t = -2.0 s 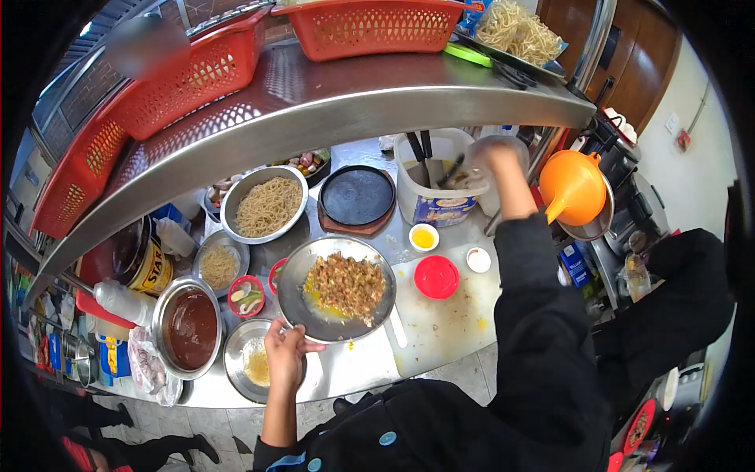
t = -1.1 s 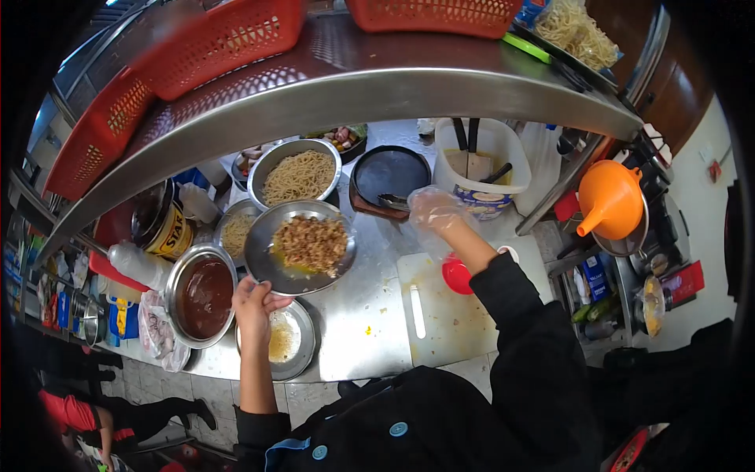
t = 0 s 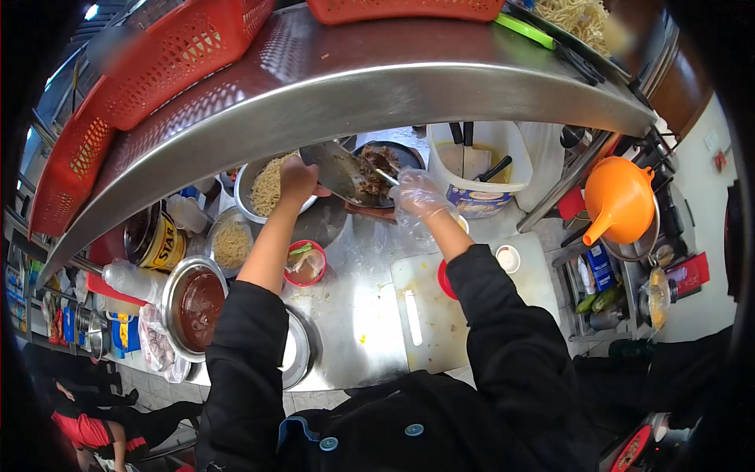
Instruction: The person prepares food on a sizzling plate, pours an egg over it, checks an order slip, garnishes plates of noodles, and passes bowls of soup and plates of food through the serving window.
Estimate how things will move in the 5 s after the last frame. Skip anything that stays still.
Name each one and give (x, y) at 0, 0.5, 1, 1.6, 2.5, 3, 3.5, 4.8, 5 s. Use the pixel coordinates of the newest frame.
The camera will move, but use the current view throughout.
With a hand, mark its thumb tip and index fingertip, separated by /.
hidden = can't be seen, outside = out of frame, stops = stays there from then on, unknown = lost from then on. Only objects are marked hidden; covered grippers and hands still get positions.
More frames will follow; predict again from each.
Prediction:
round steel plate: (342, 173) (335, 169) (354, 313) (352, 331) (285, 351) (277, 348) stops
metal tongs with black tips: (385, 176) (376, 180) (388, 175) (376, 173) (381, 162) (402, 191) (389, 166) (403, 176) (392, 164)
small white cup: (461, 224) (461, 224) (461, 224) (461, 224) (461, 224) (461, 224) (451, 228) (336, 197) (334, 182)
left hand: (310, 163)/(309, 167) (304, 169)/(306, 174) (317, 341)/(312, 329) (321, 374)/(321, 371) (263, 391)/(262, 386) (258, 384)/(250, 372) (438, 243)/(430, 221) (346, 211)/(324, 185) (346, 195)/(325, 172)
right hand: (398, 189)/(400, 184) (398, 197)/(403, 187) (403, 199)/(406, 195) (388, 197)/(394, 194) (392, 179)/(394, 171) (419, 204)/(419, 197) (416, 187)/(412, 173) (413, 202)/(412, 193) (401, 187)/(403, 181)

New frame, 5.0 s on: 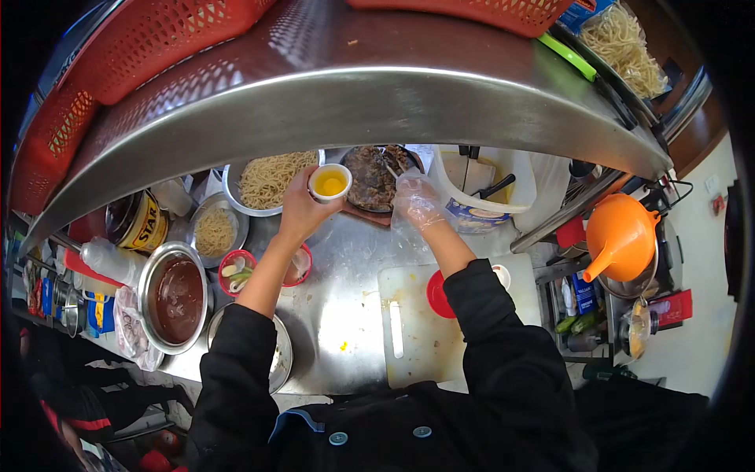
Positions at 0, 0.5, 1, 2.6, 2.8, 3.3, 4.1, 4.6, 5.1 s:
metal tongs with black tips: (392, 168) (401, 179) (519, 180) (510, 181) (510, 181) hidden hidden hidden hidden
black sizzling plate on wooden base: (377, 181) (377, 181) (377, 181) (377, 187) (371, 204) (459, 408) hidden hidden hidden
pile of chopped meat: (375, 178) (380, 183) (388, 183) (378, 185) (371, 203) (460, 420) hidden hidden hidden
small white cup: (330, 182) (349, 168) (373, 155) (403, 286) (403, 286) hidden hidden hidden hidden
left hand: (342, 198)/(323, 170) (355, 182)/(340, 152) (362, 168)/(375, 135) (352, 213)/(353, 205) (332, 246)/(326, 227) (371, 413)/(391, 394) unknown
right hand: (399, 193)/(402, 187) (409, 214)/(411, 203) (526, 212)/(541, 198) (405, 207)/(403, 206) (405, 245)/(402, 244) (431, 461)/(440, 451) outside unknown

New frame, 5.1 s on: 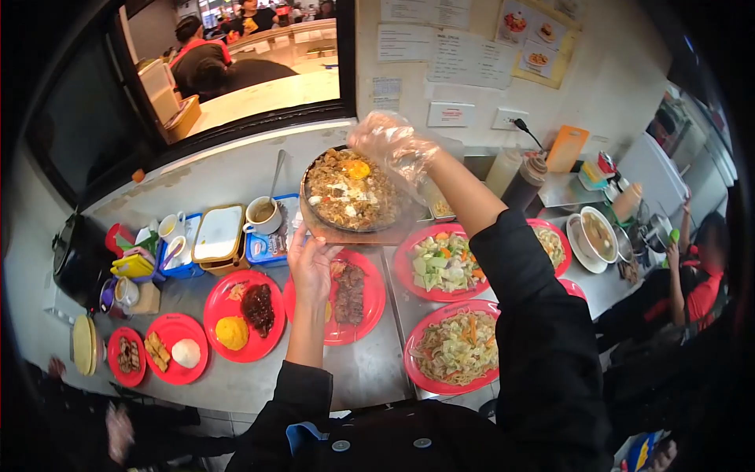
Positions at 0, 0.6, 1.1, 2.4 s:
black sizzling plate on wooden base: (354, 194) (376, 172) (342, 169) (225, 117)
pile of chopped meat: (352, 191) (386, 162) (338, 160) (219, 113)
left hand: (320, 239)/(314, 217) (328, 217)/(321, 196) (292, 207)/(292, 188) (209, 139)/(205, 135)
right hand: (355, 148)/(358, 142) (465, 208)/(462, 205) (439, 145)/(441, 141) (430, 227)/(437, 204)

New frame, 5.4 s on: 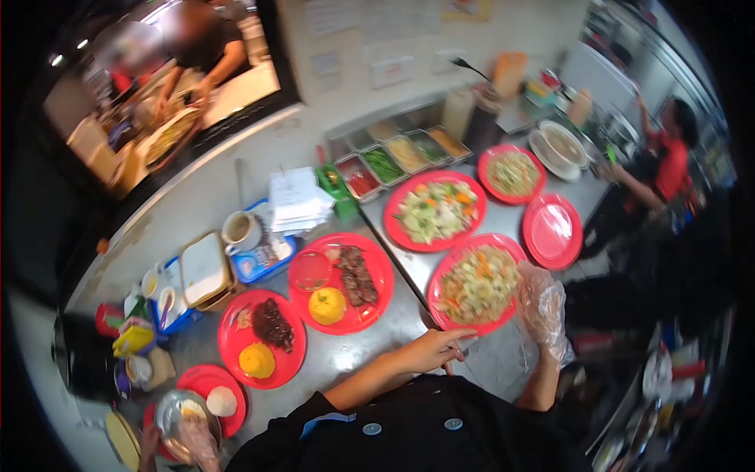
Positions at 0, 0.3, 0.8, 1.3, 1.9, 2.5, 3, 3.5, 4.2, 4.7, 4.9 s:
white handwritten order slip: hidden hidden hidden hidden hidden hidden hidden (456, 325) (341, 370) (337, 373) (335, 376)
red pen: (322, 159) (322, 159) (322, 159) (322, 159) (322, 159) (322, 159) (322, 159) (322, 159) (322, 159) (329, 142) (340, 228)
left hand: (456, 353)/(473, 329) (469, 376)/(489, 362) (504, 364)/(503, 347) (475, 363)/(464, 359) (373, 334)/(361, 337) (663, 135)/(694, 87) (627, 189)/(636, 138) (461, 360)/(414, 350) (347, 388)/(319, 381) (340, 392)/(314, 383) (338, 395)/(314, 383)

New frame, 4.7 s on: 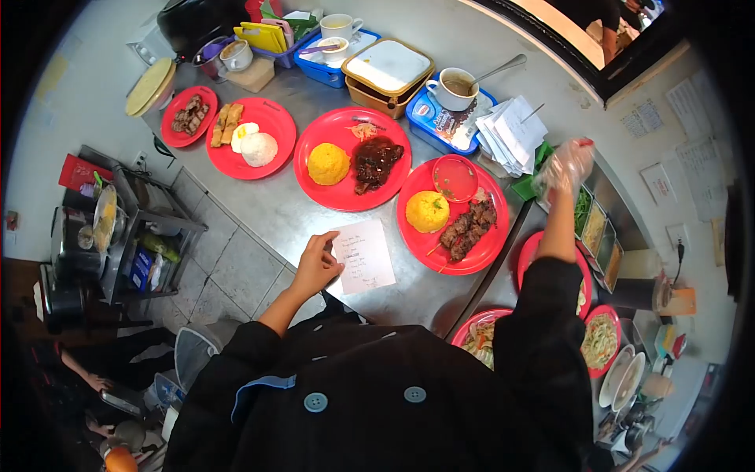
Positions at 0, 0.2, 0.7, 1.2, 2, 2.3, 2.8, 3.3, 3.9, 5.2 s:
red pen: (579, 146) (543, 203) (371, 267) (378, 264) (473, 292) (442, 284) (362, 263) (371, 258) (385, 280) (362, 283)
right hand: (565, 137)/(565, 144) (541, 189)/(539, 195) (360, 264)/(362, 260) (367, 258)/(365, 253) (470, 274)/(465, 285) (448, 269)/(436, 265) (349, 259)/(349, 253) (360, 253)/(359, 249) (374, 273)/(373, 271) (349, 276)/(350, 273)

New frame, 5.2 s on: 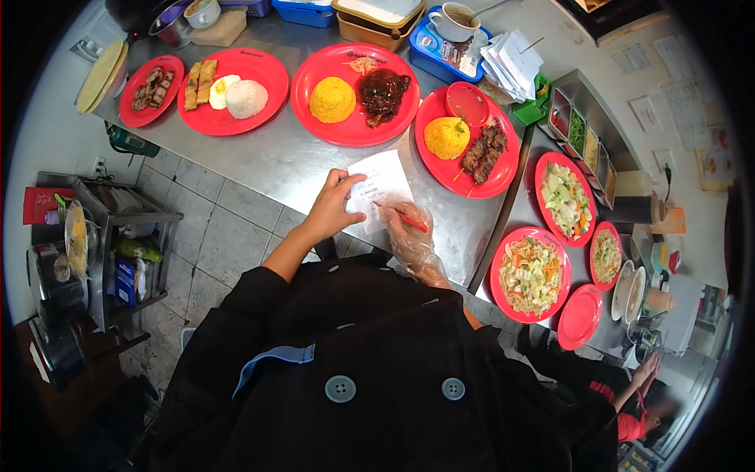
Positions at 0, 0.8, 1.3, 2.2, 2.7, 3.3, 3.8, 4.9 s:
white handwritten order slip: (380, 190) (459, 105) (523, 63) stops
red pen: (402, 217) (535, 212) (607, 173) (555, 73) stops
left hand: (362, 219)/(366, 179) (432, 100)/(456, 88) (517, 60)/(518, 44) (481, 157)/(488, 136) (519, 303)/(535, 291) (538, 244)/(545, 177) (516, 213)/(505, 141) (559, 239)/(561, 184)
right hand: (386, 213)/(384, 209) (522, 195)/(516, 190) (594, 156)/(592, 156) (638, 196)/(633, 201) (641, 337)/(637, 330) (660, 297)/(656, 293) (645, 273)/(644, 269) (655, 321)/(652, 319)

